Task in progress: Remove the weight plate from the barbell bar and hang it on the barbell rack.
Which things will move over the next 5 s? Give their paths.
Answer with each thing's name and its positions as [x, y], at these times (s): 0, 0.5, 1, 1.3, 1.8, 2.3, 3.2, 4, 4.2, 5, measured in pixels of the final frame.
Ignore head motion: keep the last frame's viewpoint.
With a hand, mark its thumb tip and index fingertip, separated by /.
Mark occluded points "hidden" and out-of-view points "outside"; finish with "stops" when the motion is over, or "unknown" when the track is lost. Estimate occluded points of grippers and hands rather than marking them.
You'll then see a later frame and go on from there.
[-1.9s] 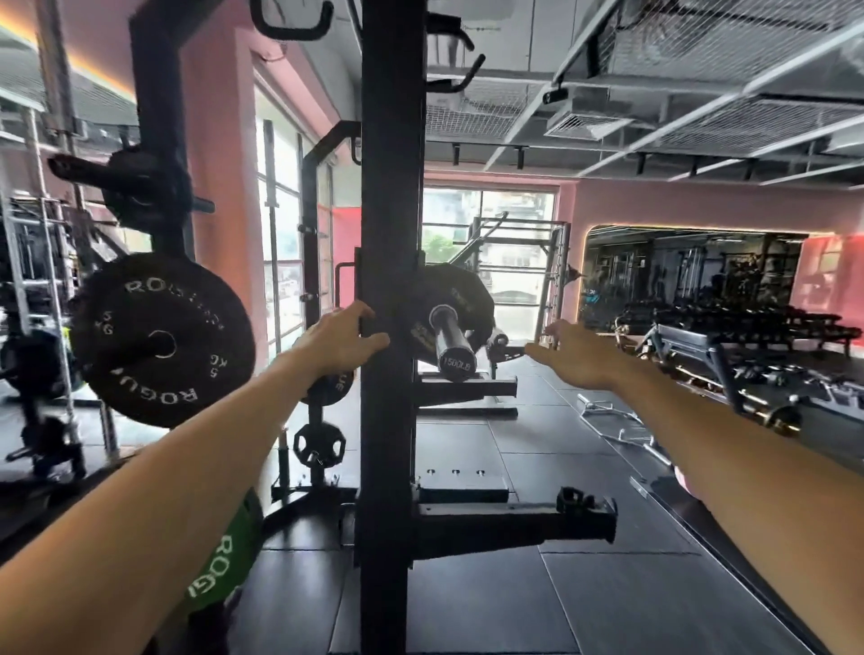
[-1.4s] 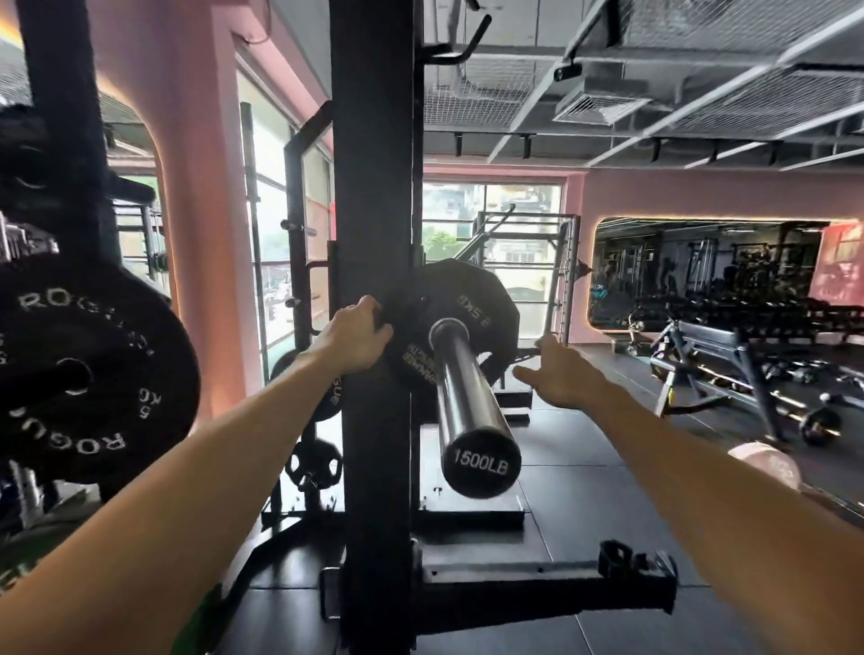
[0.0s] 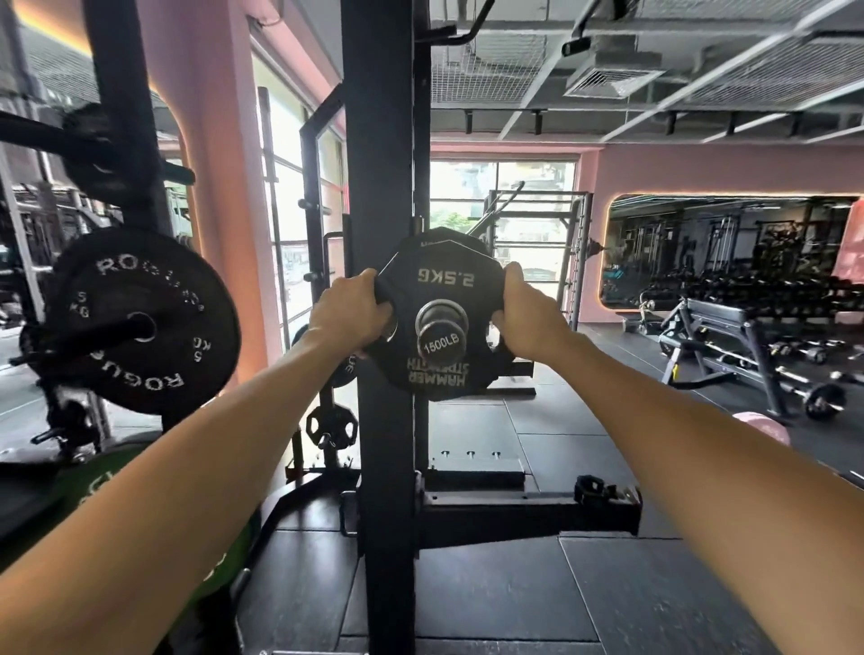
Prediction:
black 2.5 kg Hammer Strength plate: [440, 319] [370, 343] outside outside outside outside [62, 140] [105, 155] [91, 152] [91, 152]
left hand: [382, 307]/[378, 296] [266, 299]/[261, 279] outside outside outside outside [17, 114]/[12, 106] [67, 137]/[59, 123] [60, 167]/[54, 141] outside
right hand: [498, 311]/[503, 287] [452, 323]/[462, 278] outside outside outside outside [93, 138]/[106, 112] [135, 156]/[153, 131] [125, 185]/[154, 155] [40, 274]/[106, 257]

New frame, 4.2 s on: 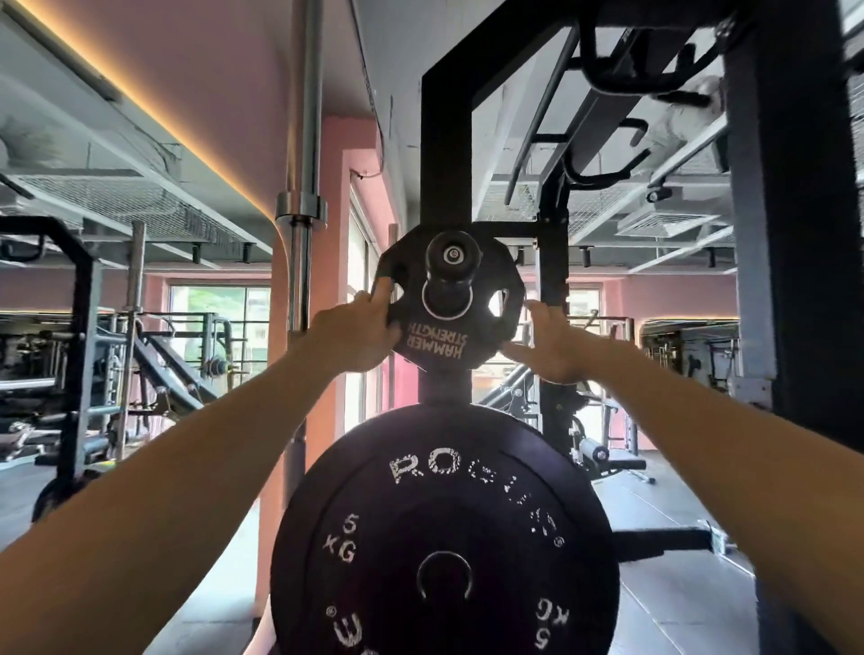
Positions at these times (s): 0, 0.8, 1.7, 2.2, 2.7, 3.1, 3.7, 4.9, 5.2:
left hand: [401, 319]/[389, 281] outside/[551, 549] unknown
right hand: [500, 345]/[527, 299] outside/[800, 556] unknown

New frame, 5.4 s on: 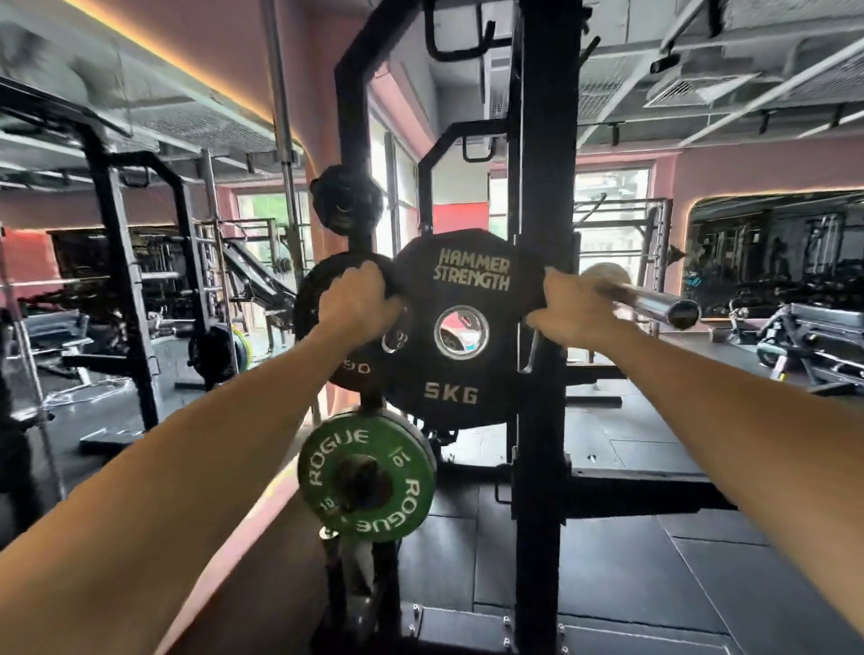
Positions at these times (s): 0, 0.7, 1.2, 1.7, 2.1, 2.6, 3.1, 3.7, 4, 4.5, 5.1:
black 5 kg Hammer Strength plate: [460, 331] [288, 327] [312, 326] [335, 338] [350, 331] [360, 327] stops
left hand: [400, 292]/[375, 285] [237, 297]/[222, 299] [276, 302]/[266, 301] [303, 317]/[297, 313] [320, 313]/[312, 304] [330, 312]/[322, 302] [313, 318]/[310, 311] [287, 321]/[283, 310] [301, 336]/[300, 319] [463, 330]/[453, 309] [633, 310]/[609, 296]
right hand: [527, 320]/[542, 302] [331, 315]/[339, 300] [347, 317]/[352, 305] [363, 329]/[374, 315] [374, 321]/[387, 304] [386, 321]/[397, 303] [351, 324]/[371, 309] [338, 326]/[363, 302] [362, 344]/[393, 312] [555, 341]/[581, 296] [776, 318]/[785, 295]

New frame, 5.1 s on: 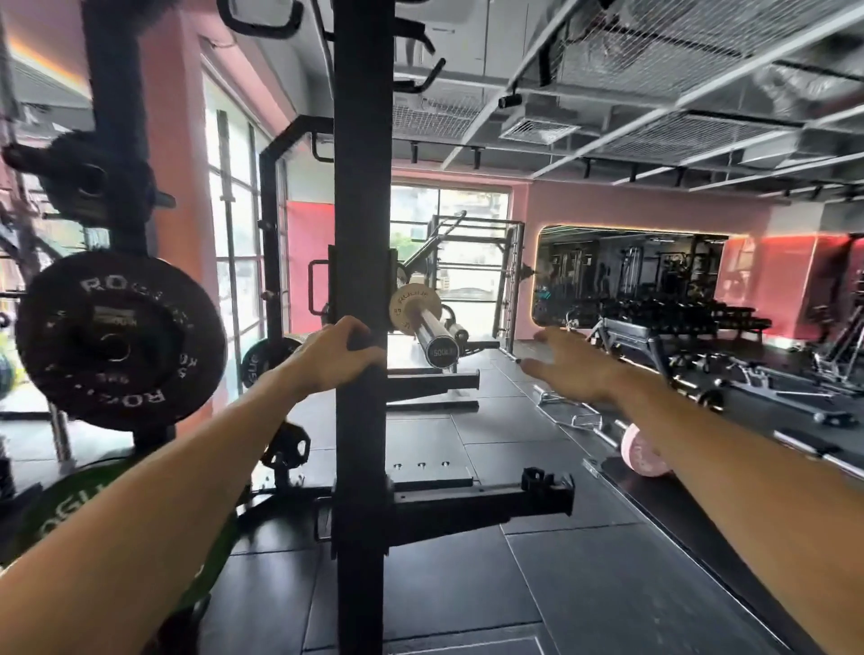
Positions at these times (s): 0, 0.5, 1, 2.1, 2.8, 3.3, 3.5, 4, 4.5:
small white Rogue plate: [414, 309] [414, 309] [415, 308] [431, 337] [306, 358] outside outside outside outside
left hand: [386, 349]/[371, 329] [387, 310]/[375, 298] [394, 303]/[389, 300] [398, 329]/[400, 330] [228, 345]/[231, 347] outside outside outside outside
right hand: [516, 359]/[532, 333] [470, 317]/[479, 306] [443, 312]/[443, 306] [458, 328]/[462, 331] [344, 352]/[349, 353] outside outside outside outside

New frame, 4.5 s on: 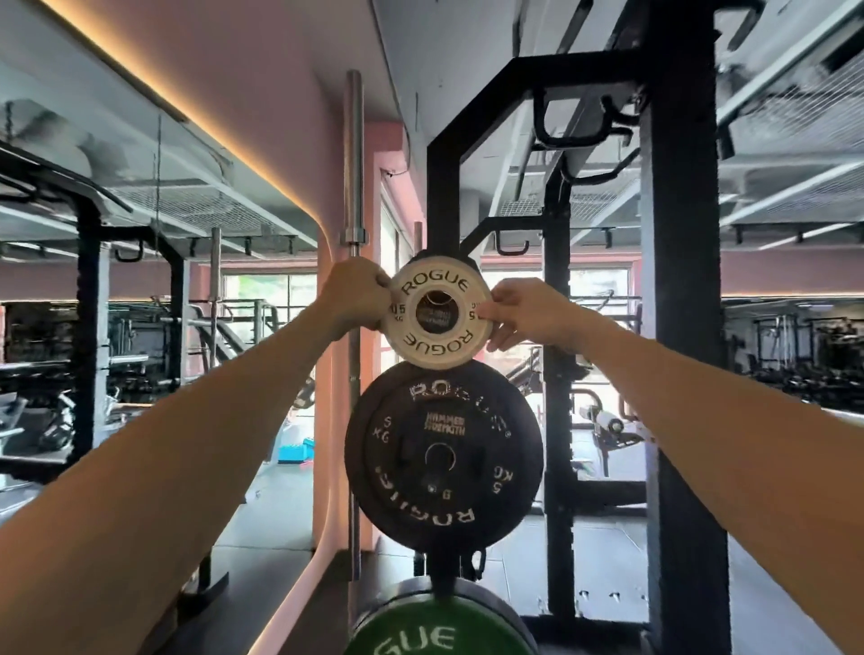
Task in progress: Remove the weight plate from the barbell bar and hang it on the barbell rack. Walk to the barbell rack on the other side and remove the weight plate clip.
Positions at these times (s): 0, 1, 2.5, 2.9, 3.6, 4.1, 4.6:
small white Rogue plate: [436, 312] [438, 288] hidden hidden hidden hidden hidden
left hand: [393, 305]/[396, 302] [420, 276]/[405, 279] outside outside outside unknown
right hand: [479, 311]/[484, 314] [461, 287]/[468, 298] outside unknown

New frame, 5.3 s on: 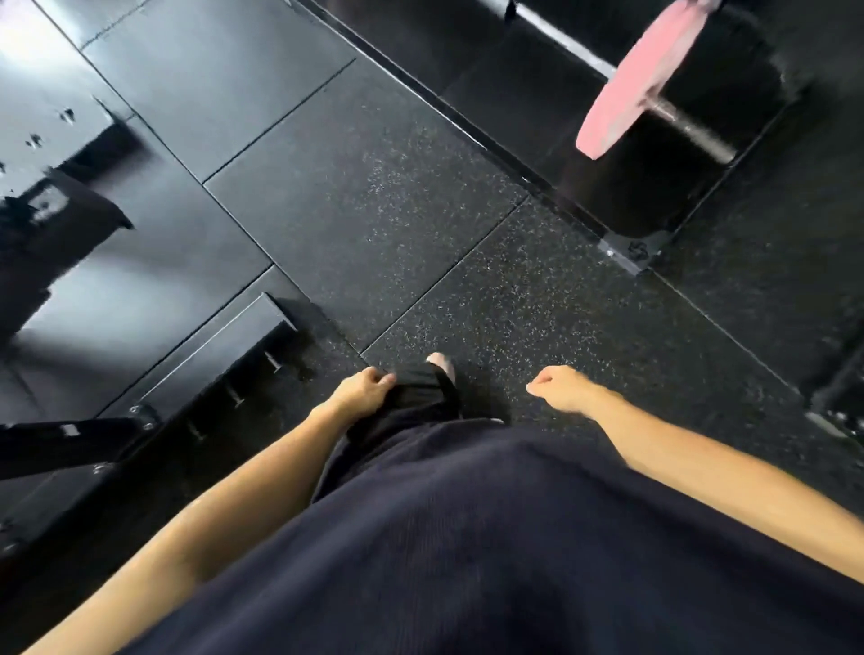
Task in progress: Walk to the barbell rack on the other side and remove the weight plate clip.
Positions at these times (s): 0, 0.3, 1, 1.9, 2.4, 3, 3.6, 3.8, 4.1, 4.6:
left hand: [394, 374]/[382, 388] [389, 252]/[383, 269] [308, 36]/[309, 59] outside outside outside outside outside outside outside
right hand: [528, 380]/[535, 386] [486, 242]/[495, 252] outside outside outside outside outside outside outside outside

